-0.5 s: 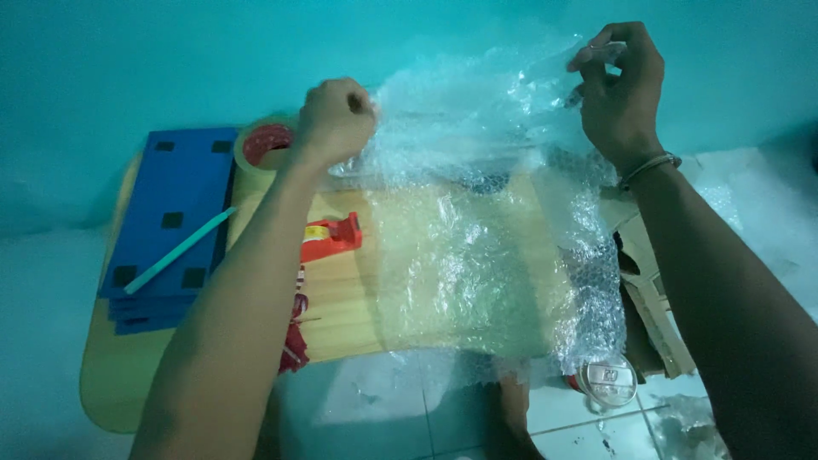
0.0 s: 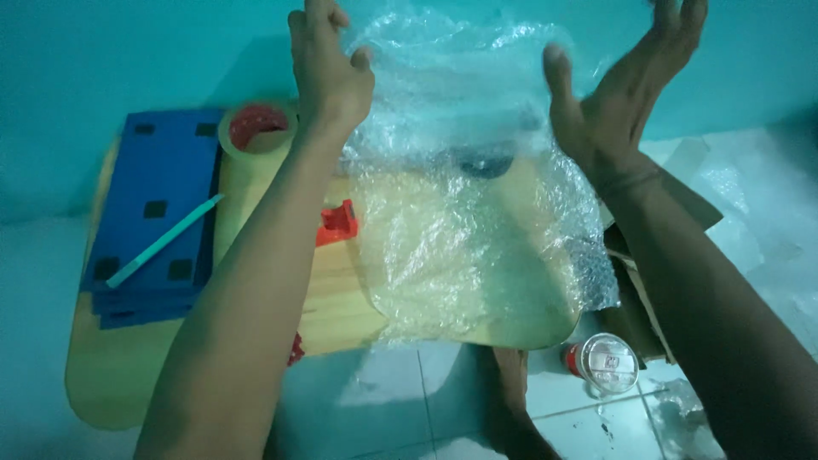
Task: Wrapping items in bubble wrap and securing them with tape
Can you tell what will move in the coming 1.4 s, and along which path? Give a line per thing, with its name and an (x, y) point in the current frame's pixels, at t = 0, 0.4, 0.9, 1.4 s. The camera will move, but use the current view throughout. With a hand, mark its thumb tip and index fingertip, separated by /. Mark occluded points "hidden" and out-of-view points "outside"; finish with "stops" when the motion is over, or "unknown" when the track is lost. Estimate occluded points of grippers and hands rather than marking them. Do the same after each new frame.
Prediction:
clear bubble wrap sheet: (467, 179) (461, 178) (449, 177) (443, 184)
left hand: (356, 51)/(336, 14) (452, 205)/(453, 164) (431, 275)/(443, 226) (207, 210)/(194, 189)
right hand: (540, 58)/(628, 7) (484, 275)/(468, 225) (490, 323)/(469, 239) (468, 272)/(461, 236)

